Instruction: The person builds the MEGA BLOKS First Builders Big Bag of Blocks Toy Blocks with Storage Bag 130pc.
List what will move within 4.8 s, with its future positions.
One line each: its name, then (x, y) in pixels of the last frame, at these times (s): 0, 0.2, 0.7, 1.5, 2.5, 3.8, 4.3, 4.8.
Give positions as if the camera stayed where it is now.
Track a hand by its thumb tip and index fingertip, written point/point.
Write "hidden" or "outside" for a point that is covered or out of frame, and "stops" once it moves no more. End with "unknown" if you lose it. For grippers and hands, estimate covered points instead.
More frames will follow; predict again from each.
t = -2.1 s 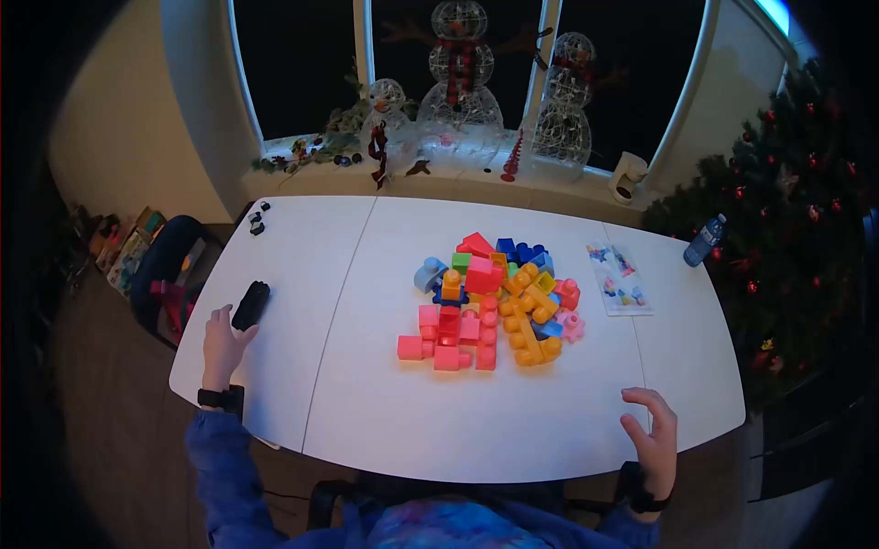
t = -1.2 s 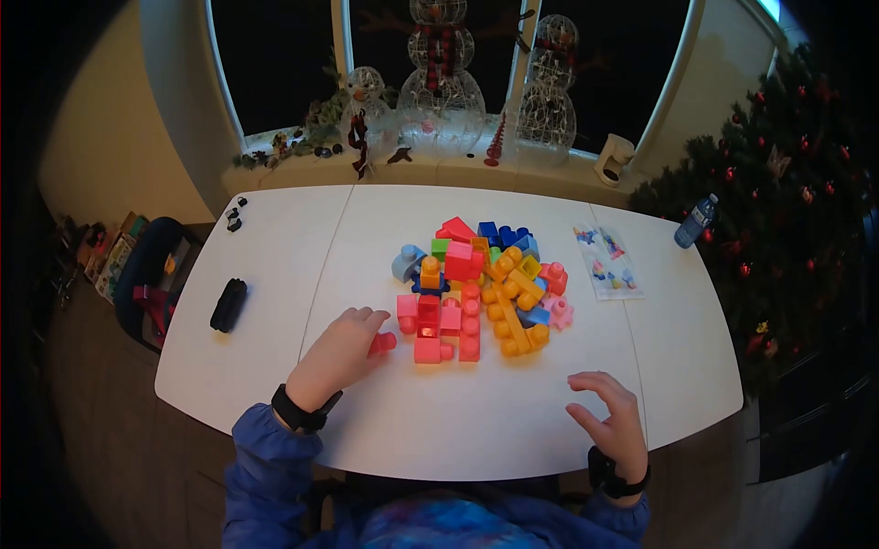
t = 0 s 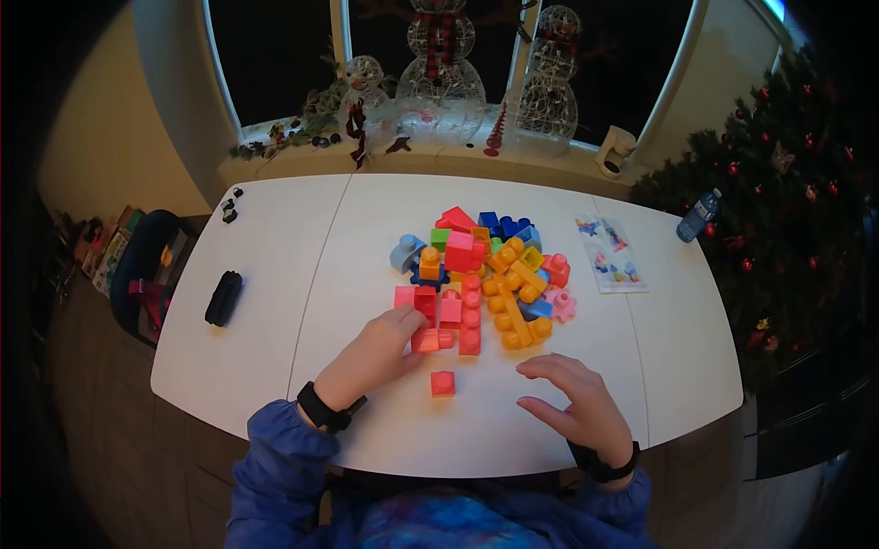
pink single-stud block: (430, 340) (462, 348) (481, 378) (469, 382) stops
pink single-stud block: (450, 309) (450, 309) (450, 309) (450, 309) (466, 325) (491, 383) stops
pink single-stud block: (404, 298) (404, 298) (404, 298) (404, 298) (404, 298) (404, 298) (405, 303) (428, 297)
left hand: (424, 355)/(426, 327) (455, 373)/(450, 335) (442, 393)/(444, 367) (442, 364)/(429, 332) (461, 344)/(483, 294) (458, 395)/(459, 365) (402, 325)/(409, 287) (434, 324)/(433, 267)
right hand: (521, 404)/(524, 369) (491, 387)/(497, 341) (486, 390)/(488, 367) (475, 394)/(480, 359) (495, 364)/(508, 326) (493, 397)/(491, 369) (502, 397)/(505, 364) (502, 372)/(510, 332)

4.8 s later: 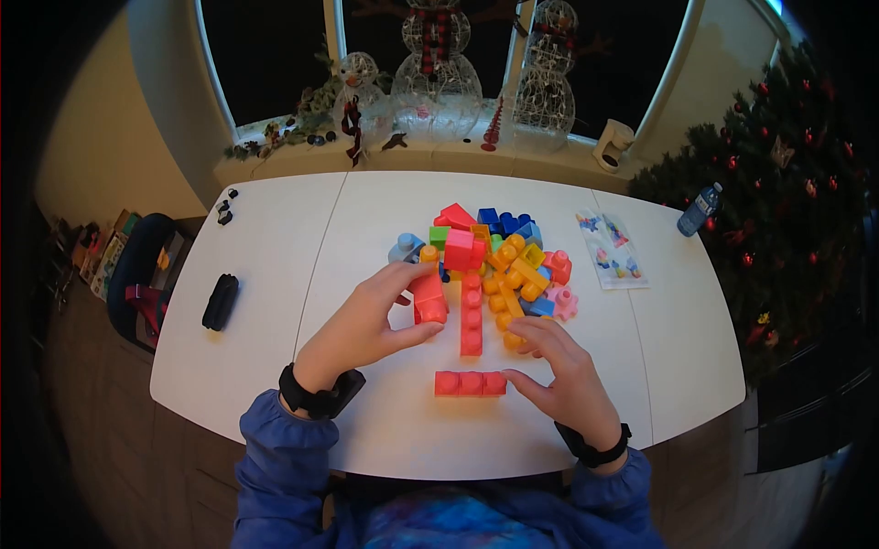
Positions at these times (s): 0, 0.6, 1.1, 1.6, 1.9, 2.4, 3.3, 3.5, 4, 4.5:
pink single-stud block: (429, 299) (530, 357) (516, 381) stops
red sloped block: (425, 308) (425, 308) (425, 308) (427, 306) (428, 297) (462, 352) (428, 420) (426, 423) (428, 411) (429, 410)
left hand: (435, 326)/(433, 267) (462, 393)/(465, 331) (443, 396)/(449, 373) (447, 314)/(412, 286) (431, 313)/(413, 291) (450, 382)/(466, 373) (420, 433)/(428, 405) (417, 436)/(425, 413) (425, 429)/(422, 387) (439, 425)/(442, 378)
right hand: (505, 375)/(513, 334) (528, 372)/(530, 345) (515, 398)/(515, 372) (515, 389)/(521, 361) (517, 385)/(523, 358) (480, 376)/(490, 329) (498, 392)/(504, 356) (507, 386)/(512, 360) (513, 381)/(520, 363) (519, 297)/(526, 276)

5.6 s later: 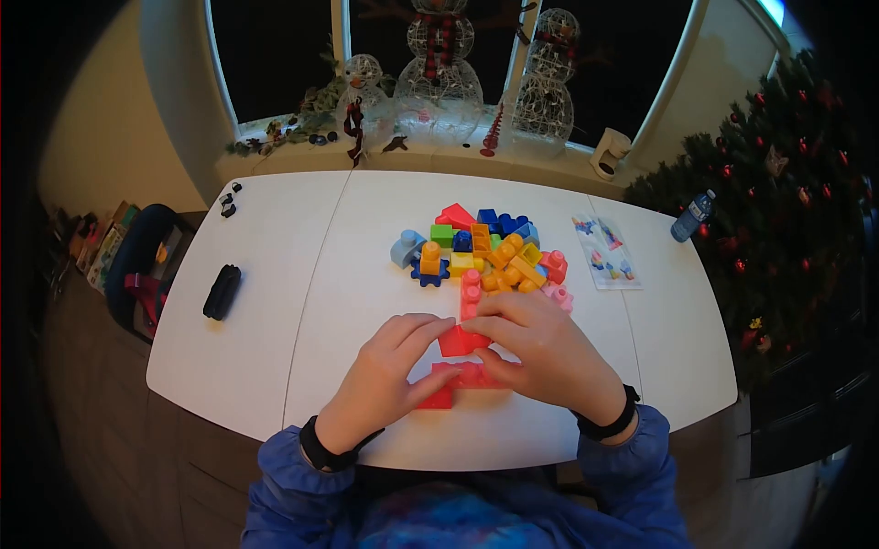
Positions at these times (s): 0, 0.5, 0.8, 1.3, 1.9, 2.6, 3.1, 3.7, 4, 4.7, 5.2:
red two-stud block: (464, 339) (477, 381) (479, 401) (476, 396) stops
red sloped block: (455, 215) (455, 215) (455, 215) (455, 215) (455, 215) (455, 215) (450, 214) (463, 221) (481, 345) (502, 375) (522, 398)
left hand: (452, 369)/(451, 323) (462, 411)/(465, 362) (444, 422)/(450, 362) (445, 415)/(452, 361) (455, 410)/(462, 362) (444, 378)/(444, 337) (414, 378)/(410, 338) (417, 352)/(413, 300) (452, 359)/(482, 317) (491, 395)/(499, 352) (448, 414)/(447, 360)
right hand: (483, 353)/(467, 328) (508, 394)/(508, 366) (494, 415)/(499, 396) (497, 407)/(505, 367) (498, 407)/(498, 363) (512, 244)/(512, 214) (460, 225)/(447, 202) (472, 234)/(457, 204) (495, 356)/(466, 313) (504, 388)/(507, 360) (520, 409)/(521, 391)

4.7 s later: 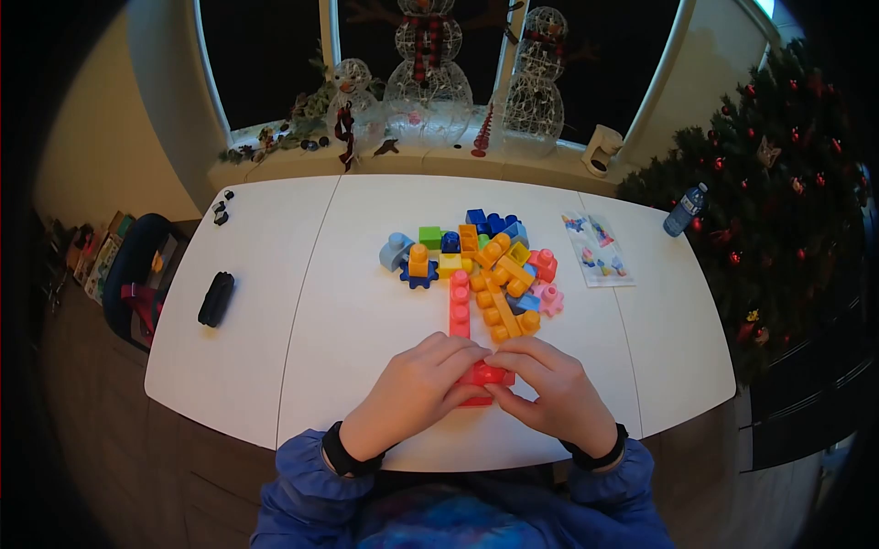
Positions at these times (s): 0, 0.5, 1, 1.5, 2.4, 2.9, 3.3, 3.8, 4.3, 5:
red sloped block: (489, 375) (511, 398) (509, 393) (510, 390) stops
long yellow four-stud block: (496, 307) (496, 307) (496, 307) (496, 307) (496, 307) (496, 307) (496, 307) (492, 314) (483, 285) (505, 287)
left hand: (479, 395)/(485, 352) (438, 415)/(435, 361) (440, 411)/(439, 356) (441, 404)/(446, 358) (448, 400)/(446, 342) (420, 375)/(411, 333) (416, 374)/(408, 338) (415, 375)/(409, 340) (419, 379)/(413, 346) (416, 368)/(412, 332)
right hand: (491, 388)/(492, 360) (511, 409)/(510, 391) (511, 404)/(507, 363) (510, 403)/(504, 361) (512, 395)/(507, 352) (498, 311)/(490, 299) (469, 296)/(460, 291) (488, 321)/(490, 300) (496, 310)/(491, 308) (518, 308)/(521, 284)

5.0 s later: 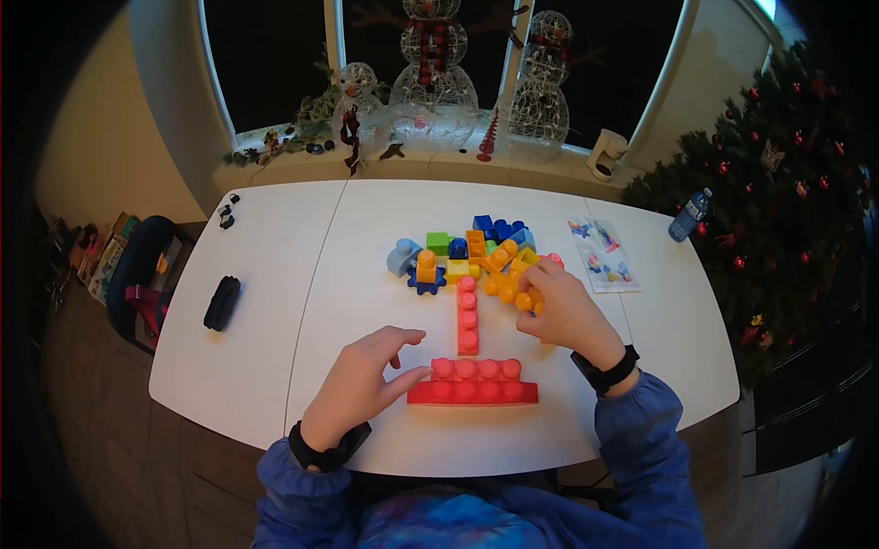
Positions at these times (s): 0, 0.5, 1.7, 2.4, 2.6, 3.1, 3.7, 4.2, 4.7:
long yellow four-stud block: (514, 294) (488, 346) (480, 367) stops
long pink four-stud block: (467, 316) (467, 316) (467, 316) (456, 325) (447, 312) (448, 370) (481, 389) stops
left hand: (424, 375)/(421, 338) (441, 362)/(449, 333) (440, 376)/(446, 354) (442, 303)/(450, 301) (419, 298)/(431, 287) (420, 389)/(423, 358) (446, 405)/(446, 382) (437, 401)/(441, 392) (445, 406)/(441, 350)
right hand: (526, 315)/(529, 291) (511, 363)/(505, 331) (515, 379)/(515, 357) (512, 381)/(514, 352) (511, 403)/(510, 349) (515, 399)/(519, 341) (522, 400)/(521, 377) (518, 403)/(518, 388) (519, 398)/(525, 354)

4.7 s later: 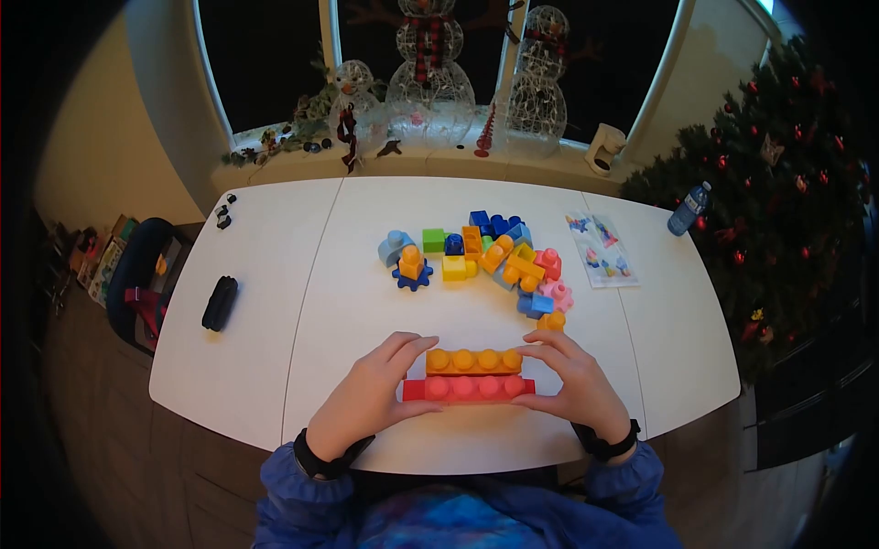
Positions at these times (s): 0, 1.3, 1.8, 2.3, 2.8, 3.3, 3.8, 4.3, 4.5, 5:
yellow single-stud block: (411, 264) (411, 264) (411, 264) (411, 264) (411, 264) (411, 264) (417, 260) (439, 303) (444, 325) (445, 332)
left hand: (440, 404)/(436, 347) (445, 391)/(443, 344) (446, 390)/(443, 343) (446, 392)/(441, 345) (447, 391)/(443, 344) (435, 371)/(434, 323) (409, 275)/(420, 250) (430, 341)/(443, 306) (435, 362)/(450, 326) (442, 372)/(456, 325)

